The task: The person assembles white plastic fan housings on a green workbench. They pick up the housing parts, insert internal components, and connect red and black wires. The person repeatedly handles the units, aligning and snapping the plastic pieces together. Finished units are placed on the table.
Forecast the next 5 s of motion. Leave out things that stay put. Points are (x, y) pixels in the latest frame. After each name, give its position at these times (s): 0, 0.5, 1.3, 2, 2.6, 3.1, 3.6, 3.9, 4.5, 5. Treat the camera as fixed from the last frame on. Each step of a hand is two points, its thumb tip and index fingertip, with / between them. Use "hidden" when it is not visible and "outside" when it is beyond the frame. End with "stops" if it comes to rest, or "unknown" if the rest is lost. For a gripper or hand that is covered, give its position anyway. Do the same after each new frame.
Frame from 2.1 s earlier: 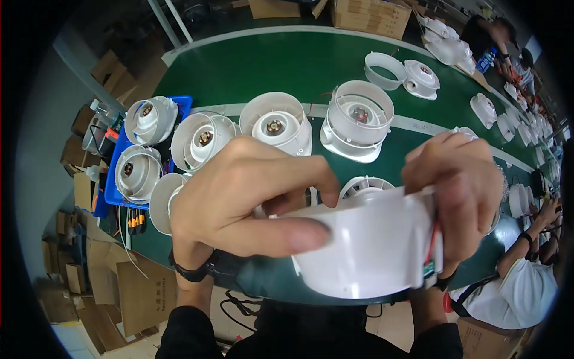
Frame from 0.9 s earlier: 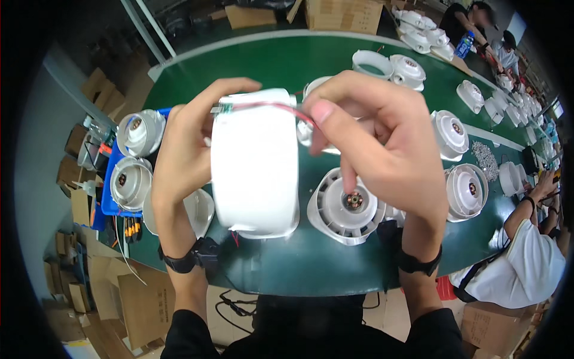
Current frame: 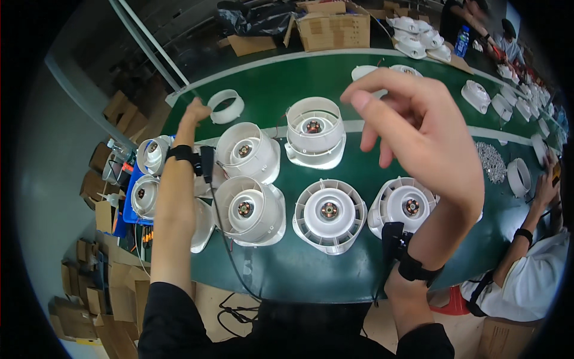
white fan base with motor: (329, 215) (330, 215) (245, 98) (275, 89) (261, 89) stops
white plastic ring with red and black wire: (315, 124) (315, 124) (315, 124) (315, 124) (298, 136) (308, 133) (332, 67) (267, 133) (193, 128) (249, 151)
left hand: (206, 107)/(201, 104) (303, 244)/(304, 235) (221, 115)/(220, 109) (267, 107)/(276, 92) (276, 137)/(287, 129) (287, 120)/(302, 97) (252, 122)/(256, 107) (219, 166)/(195, 101) (177, 128)/(176, 85) (231, 167)/(257, 125)
right hand: (359, 97)/(350, 103) (356, 102)/(352, 111) (414, 121)/(395, 104) (358, 137)/(350, 118) (323, 117)/(311, 94) (313, 140)/(309, 118) (334, 76)/(344, 54) (287, 181)/(294, 150) (257, 126)/(258, 130) (305, 87)/(275, 111)

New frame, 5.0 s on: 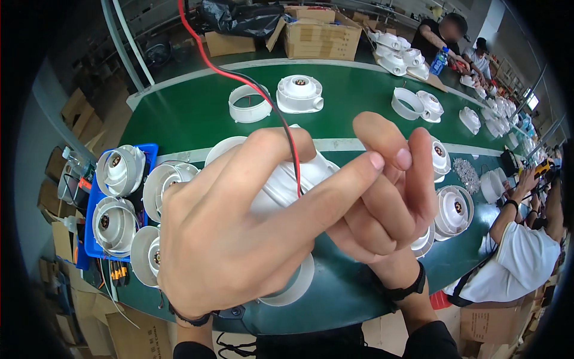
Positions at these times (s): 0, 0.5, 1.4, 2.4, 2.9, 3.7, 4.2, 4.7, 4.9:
white plastic ring with red and black wire: (291, 184) (296, 177) (274, 165) (235, 142) (234, 145) (227, 141) stops
left hand: (276, 211)/(344, 160) (282, 210)/(349, 157) (271, 189)/(323, 141) (284, 175)/(307, 155) (280, 178)/(308, 162) (282, 161)/(298, 144) (272, 158)/(296, 138) (283, 161)/(296, 145) (280, 167)/(292, 147)
right hand: (407, 123)/(407, 155) (411, 122)/(390, 157) (418, 121)/(392, 152) (377, 133)/(341, 164) (355, 141)/(321, 162) (342, 133)/(307, 151) (342, 133)/(305, 150) (332, 141)/(294, 153) (329, 140)/(296, 151)

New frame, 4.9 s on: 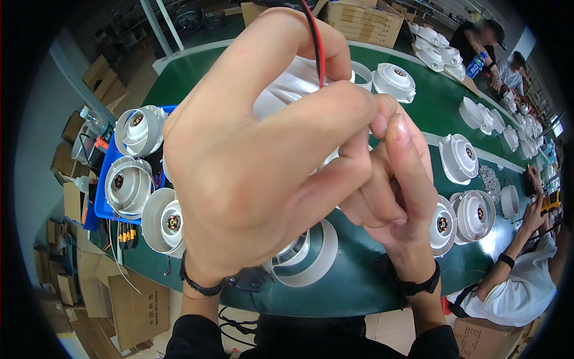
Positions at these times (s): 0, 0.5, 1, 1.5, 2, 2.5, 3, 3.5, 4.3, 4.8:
white plastic ring with red and black wire: (289, 92) (284, 92) (280, 101) (290, 113) (286, 102) (281, 97) (277, 95) (274, 102) stops
left hand: (340, 135)/(362, 114) (336, 132)/(352, 113) (335, 126)/(350, 102) (343, 138)/(346, 108) (339, 131)/(363, 109) (333, 123)/(366, 104) (336, 121)/(359, 104) (323, 121)/(337, 100) (326, 128)/(340, 115) (331, 126)/(344, 108)
right hand: (400, 115)/(362, 120) (390, 107)/(350, 116) (412, 112)/(395, 115) (414, 120)/(395, 132) (413, 117)/(393, 131) (401, 118)/(373, 124) (388, 118)/(360, 119) (409, 110)/(391, 109) (391, 117)/(369, 125) (400, 109)/(383, 118)

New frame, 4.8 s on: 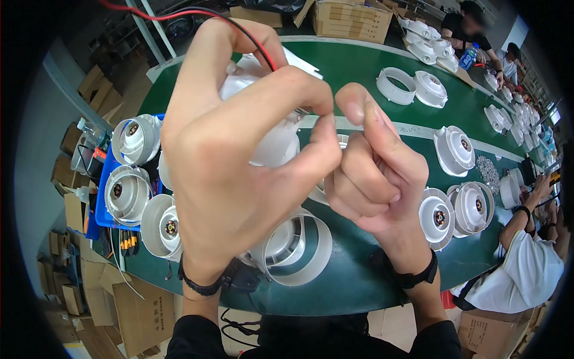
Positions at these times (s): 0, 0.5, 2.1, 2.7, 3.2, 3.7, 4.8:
white plastic ring with red and black wire: (267, 106) (304, 115) (296, 78) stops
white fan base with motor: (309, 168) (309, 168) (332, 160) (344, 83) (342, 78) stops
left hand: (309, 125)/(318, 106) (281, 76)/(277, 41) (216, 154)/(232, 116) (229, 164)/(237, 117) (270, 186)/(268, 180) (326, 211)/(324, 197) (144, 159)/(152, 148)
right hand: (377, 103)/(358, 113) (373, 90)/(371, 65) (324, 191)/(322, 134) (330, 88)/(345, 66) (305, 77)/(309, 77) (359, 193)/(355, 168) (311, 181)/(299, 162)

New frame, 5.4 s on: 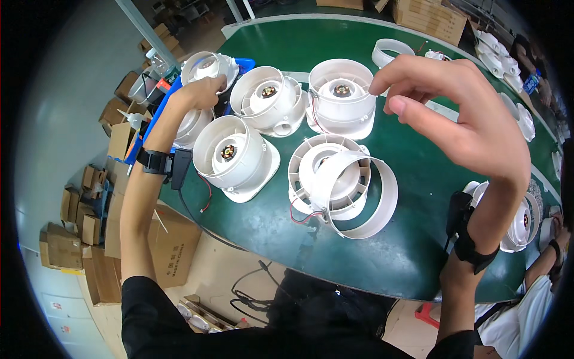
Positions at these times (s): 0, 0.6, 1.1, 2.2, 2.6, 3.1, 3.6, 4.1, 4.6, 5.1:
white plastic ring with red and black wire: (355, 195) (355, 195) (355, 195) (418, 139) (486, 61) (474, 65) (470, 71) (467, 73) (475, 48) (486, 24)
left hand: (207, 98)/(220, 88) (206, 98)/(221, 91) (190, 75)/(200, 67) (406, 85)/(404, 60) (477, 78)/(475, 11) (487, 38)/outside (502, 101)/(450, 53) (519, 100)/(463, 11) (437, 116)/(413, 42) (417, 76)/(431, 30)
right hand: (399, 104)/(385, 92) (398, 106)/(384, 95) (414, 99)/(400, 87) (457, 76)/(434, 58) (502, 31)/(486, 35) unknown

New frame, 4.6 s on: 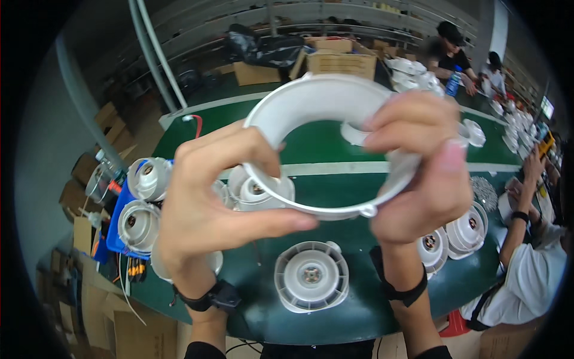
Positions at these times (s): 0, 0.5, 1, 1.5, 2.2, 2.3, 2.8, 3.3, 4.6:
white plastic ring with red and black wire: (330, 146) (339, 106) (276, 122) (286, 155) (287, 164) (287, 164) (259, 161) (331, 150) hidden
white fan base with motor: (312, 276) (312, 276) (312, 276) (312, 276) (312, 276) (312, 276) (312, 276) (312, 276) (307, 222)
left hand: (297, 228)/(272, 170) (286, 190)/(290, 146) (201, 137)/(235, 67) (296, 296)/(253, 62) (267, 198)/(274, 72) (264, 182)/(263, 69) (190, 114)/(222, 79) (288, 243)/(299, 207) (277, 181)/(278, 173)
right hand: (422, 153)/(391, 126) (398, 104)/(395, 52) (336, 176)/(362, 76) (406, 146)/(375, 173) (422, 158)/(390, 190) (423, 159)/(388, 190) (292, 192)/(283, 154) (341, 167)/(344, 164) (370, 181)/(366, 171)

